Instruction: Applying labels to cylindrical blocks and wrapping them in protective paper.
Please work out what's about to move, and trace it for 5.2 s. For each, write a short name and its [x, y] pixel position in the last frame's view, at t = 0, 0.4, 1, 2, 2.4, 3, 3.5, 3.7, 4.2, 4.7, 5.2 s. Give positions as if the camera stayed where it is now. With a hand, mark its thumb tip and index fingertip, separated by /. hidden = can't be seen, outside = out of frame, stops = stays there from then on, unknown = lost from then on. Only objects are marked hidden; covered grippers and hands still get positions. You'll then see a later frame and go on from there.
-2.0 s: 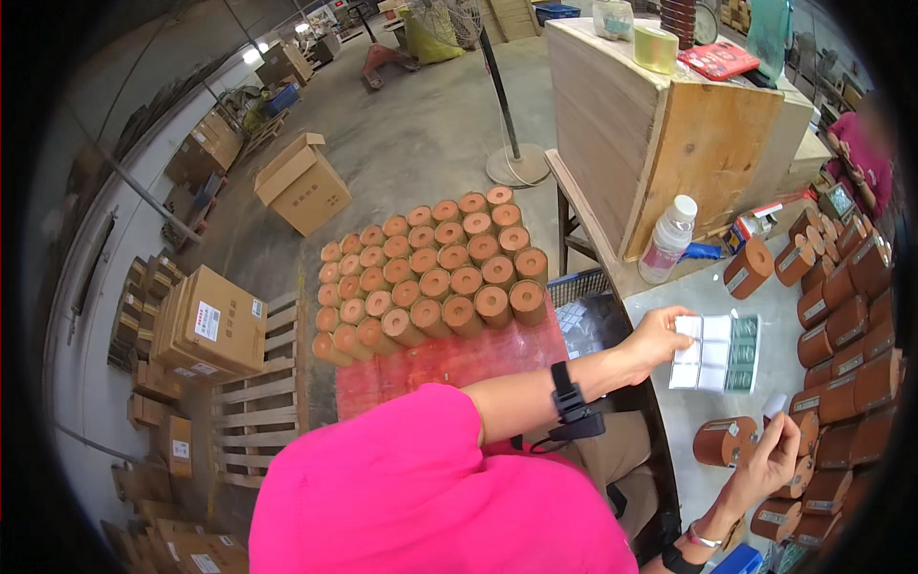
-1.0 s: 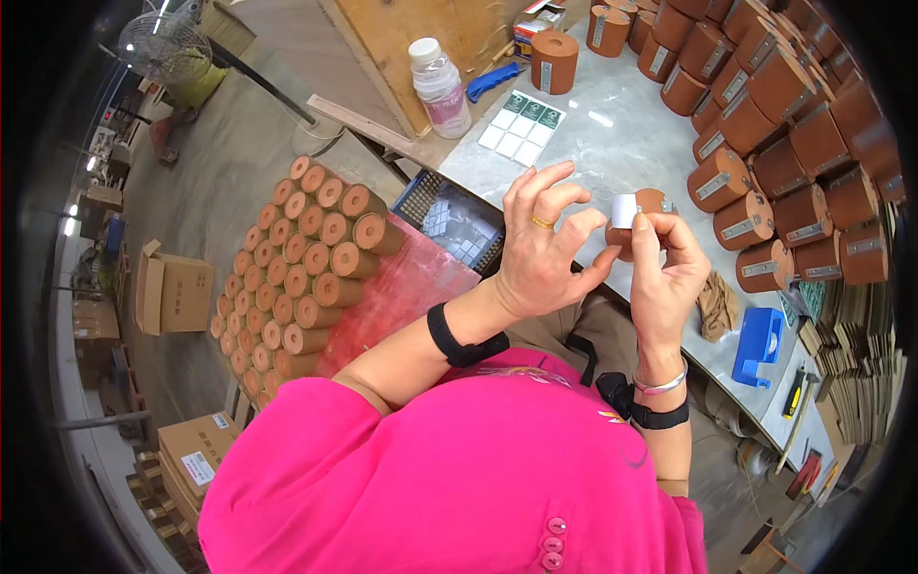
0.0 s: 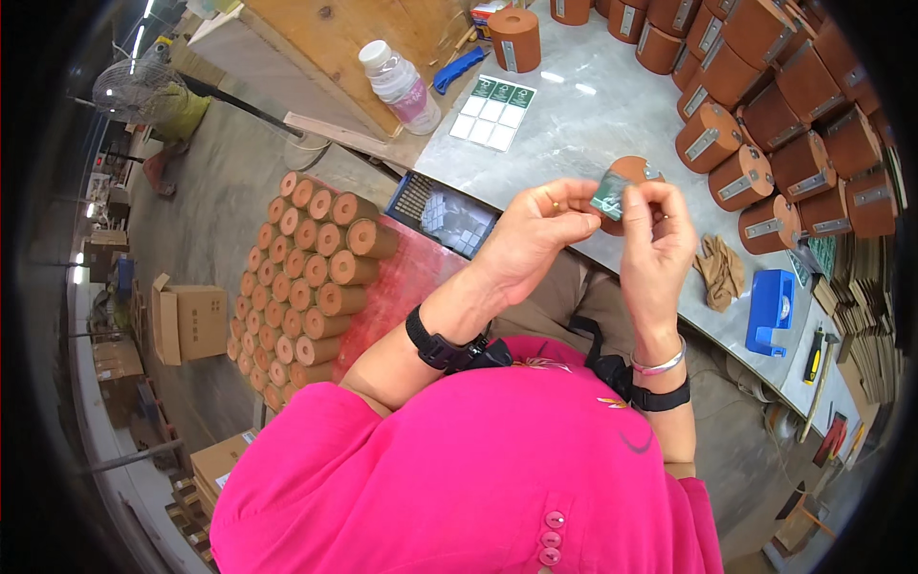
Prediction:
small green label sticker: [610, 195] [703, 239] [647, 243] [638, 238] [634, 235] [638, 231] [620, 281] [634, 290] [536, 221] [548, 226] [568, 245]
terracotta cylinder with metal strips: [628, 184] [630, 192] [624, 232] [623, 233] [621, 232] [625, 228] [629, 272] [640, 298] [554, 227] [551, 228] [578, 240]
left hand: [593, 219]/[599, 192] [637, 230]/[613, 155] [614, 181]/[641, 199] [610, 179]/[639, 197] [604, 176]/[639, 198] [634, 232]/[639, 202] [619, 265]/[638, 248] [638, 298]/[653, 275] [528, 214]/[565, 211] [540, 221]/[564, 209] [556, 236]/[610, 208]
right hand: [626, 193]/[630, 198] [719, 242]/[715, 249] [667, 230]/[662, 245] [657, 224]/[653, 241] [652, 220]/[652, 240] [651, 222]/[657, 238] [614, 235]/[634, 228] [648, 240]/[653, 250] unknown

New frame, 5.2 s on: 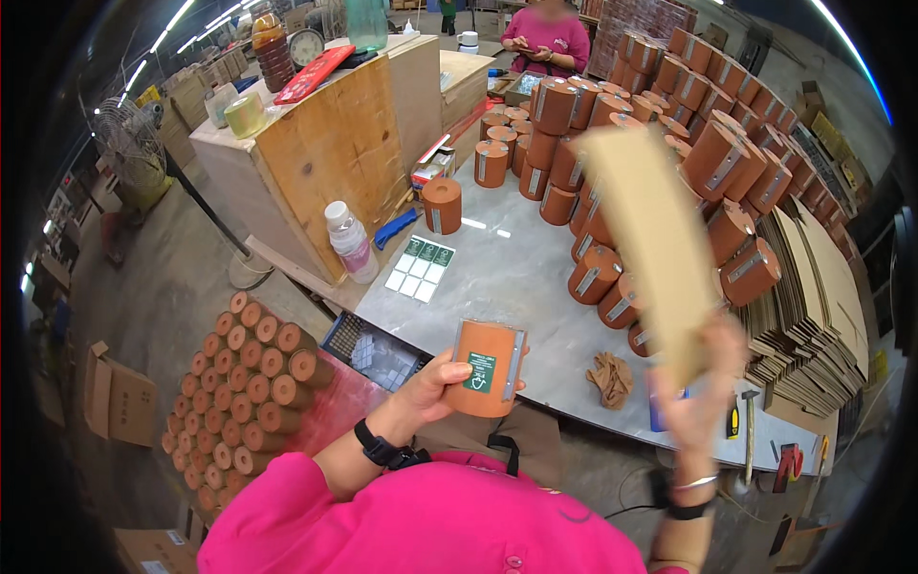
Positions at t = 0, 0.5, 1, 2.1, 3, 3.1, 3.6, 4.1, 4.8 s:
small green label sticker: [479, 373] [493, 355] hidden hidden hidden hidden hidden hidden hidden
terracotta cylinder with metal strips: [485, 367] [489, 356] [524, 332] [531, 337] [531, 333] [531, 332] [531, 337] [526, 346] [519, 334]
brown cardboard wrapping strip: [650, 244] [524, 339] [521, 359] [522, 363] [527, 335] [527, 334] [528, 334] [524, 341] [519, 318]
left hand: [469, 366]/[512, 344] [486, 346]/[500, 343] [514, 358]/[525, 300] [539, 336]/[535, 312] [530, 344]/[528, 320] [529, 343]/[529, 320] [529, 334]/[531, 323] [525, 321]/[529, 330] [508, 292]/[514, 297]
right hand: [658, 371]/[705, 326] [544, 415]/[535, 380] [532, 422]/[529, 387] [540, 418]/[536, 391] [543, 345]/[553, 340] [542, 346]/[552, 333] [542, 332]/[549, 321] [558, 326]/[554, 318] [522, 365]/[530, 319]

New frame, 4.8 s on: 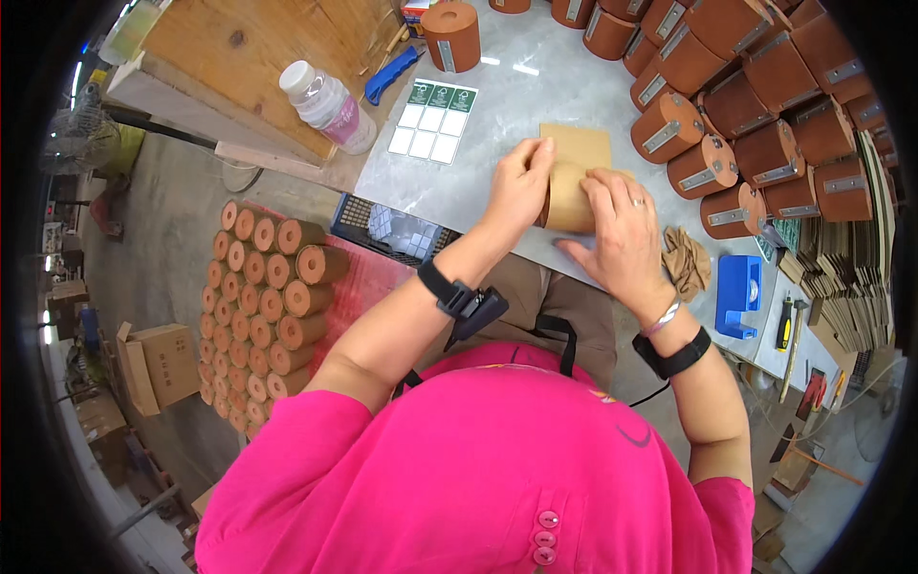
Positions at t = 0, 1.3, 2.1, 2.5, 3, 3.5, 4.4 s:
terracotta cylinder with metal strips: [571, 198] [604, 226] [599, 221] [606, 239] [642, 250] [757, 269] [749, 273]
brown cardboard wrapping strip: [574, 179] [598, 244] [593, 246] [605, 255] [642, 250] [757, 269] [749, 273]
left hand: [552, 142]/[559, 146] [618, 265]/[600, 187] [601, 266]/[587, 192] [600, 237]/[630, 236] [655, 259]/[646, 200] [769, 290]/[761, 256] [759, 295]/[754, 264]
right hand: [577, 239]/[588, 182] [615, 236]/[612, 197] [570, 255]/[606, 197] [639, 258]/[611, 247] [636, 284]/[650, 246] [749, 312]/[743, 309] [738, 339]/[728, 343]

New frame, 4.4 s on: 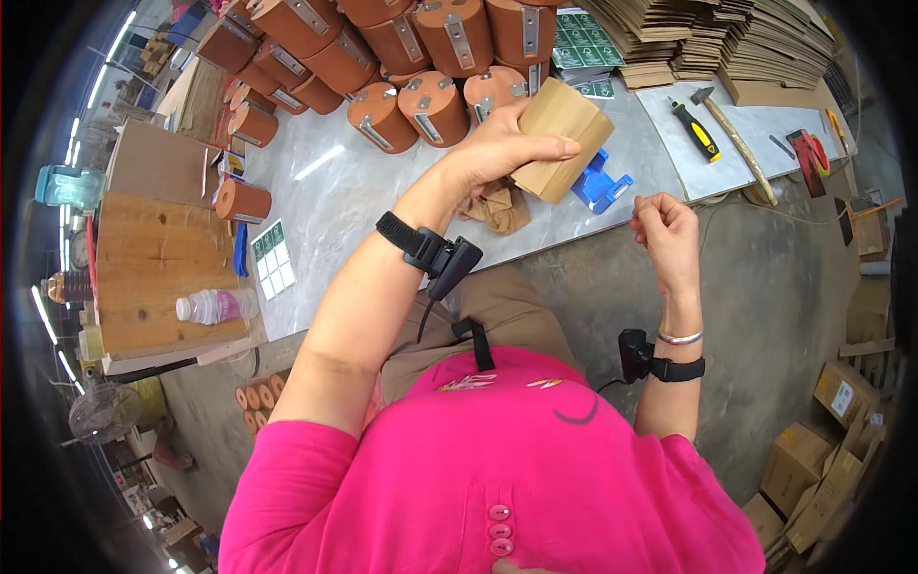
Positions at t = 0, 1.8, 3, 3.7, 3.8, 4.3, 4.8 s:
terracotta cylinder with metal strips: [559, 139] [422, 239] [378, 533] [394, 554] [394, 555] [385, 543] [385, 543]
brown cardboard wrapping strip: [559, 139] [429, 245] [411, 501] [427, 523] [428, 523] [438, 524] hidden
left hand: [578, 149]/[572, 121] [379, 342]/[392, 223] [398, 516]/[406, 502] [422, 553]/[432, 535] [420, 553]/[429, 535] [435, 554]/[437, 538] [346, 439]/[351, 433]
right hand: [638, 198]/[633, 211] [403, 325]/[407, 207] [404, 314]/[398, 295] [392, 325]/[389, 304] [393, 325]/[390, 305] [387, 357]/[378, 334] [506, 210]/[495, 176]

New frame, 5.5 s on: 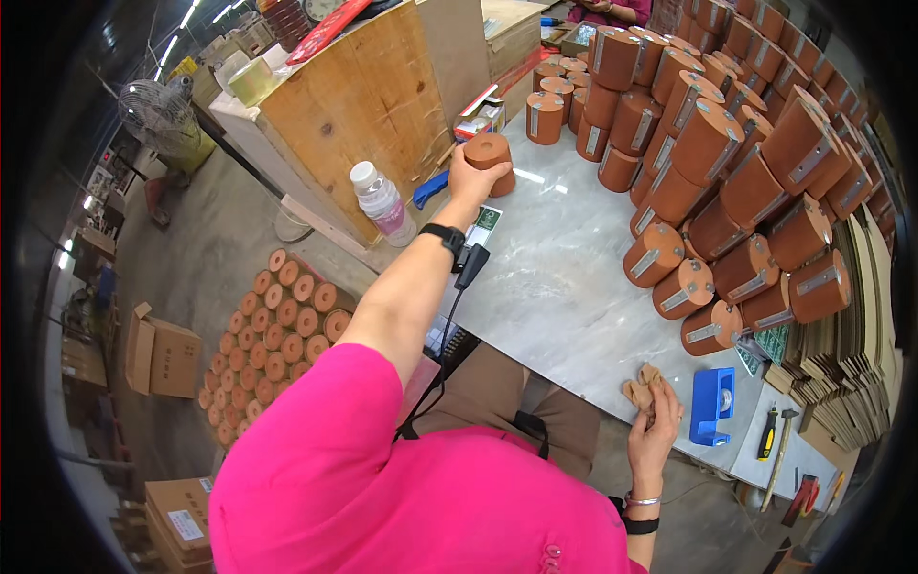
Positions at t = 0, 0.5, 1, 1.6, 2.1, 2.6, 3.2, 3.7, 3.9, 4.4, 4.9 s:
terracotta cylinder with metal strips: [489, 164] [520, 253] [525, 288] [553, 326] [547, 331] [544, 341] [542, 334] [541, 326] [542, 335] stops
left hand: [511, 169]/[471, 142] [496, 235]/[522, 214] [498, 243]/[545, 257] [525, 279]/[571, 293] [518, 280]/[574, 303] [526, 288]/[569, 310] [526, 288]/[566, 306] [507, 271]/[566, 292] [509, 275]/[566, 295] [518, 282]/[563, 306] [525, 283]/[566, 305]
right hand: [649, 416]/[656, 384] [652, 409]/[660, 378] [630, 380]/[671, 355] [539, 381]/[586, 330] [564, 374]/[576, 346] [569, 371]/[573, 363] [573, 382]/[576, 380] [589, 375]/[592, 372] [556, 369]/[567, 357] [552, 366]/[564, 371] [598, 359]/[605, 376]

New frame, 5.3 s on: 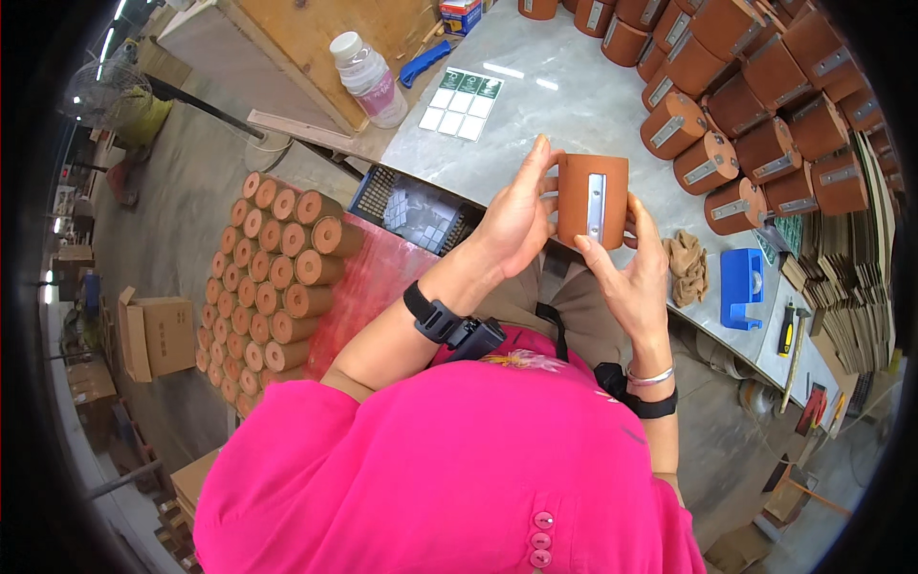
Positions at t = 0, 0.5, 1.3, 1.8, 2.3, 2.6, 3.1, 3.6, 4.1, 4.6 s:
terracotta cylinder with metal strips: [592, 201] [608, 202] [611, 206] [593, 191] [602, 195] [623, 200] [615, 216] [589, 200] [612, 194] [611, 188]
left hand: [537, 140]/[569, 161] [547, 144]/[572, 162] [583, 183]/[617, 187] [568, 170]/[601, 171] [567, 173]/[596, 176] [568, 171]/[594, 179] [584, 170]/[628, 183] [571, 160]/[607, 174] [562, 158]/[593, 166] [604, 196]/[601, 166]
right hand: [581, 240]/[625, 197] [575, 237]/[623, 191] [606, 238]/[623, 200] [615, 228]/[626, 200] [598, 229]/[630, 200] [616, 223]/[638, 194] [649, 243]/[635, 203] [589, 235]/[631, 198] [582, 222]/[636, 184] [601, 216]/[631, 178]

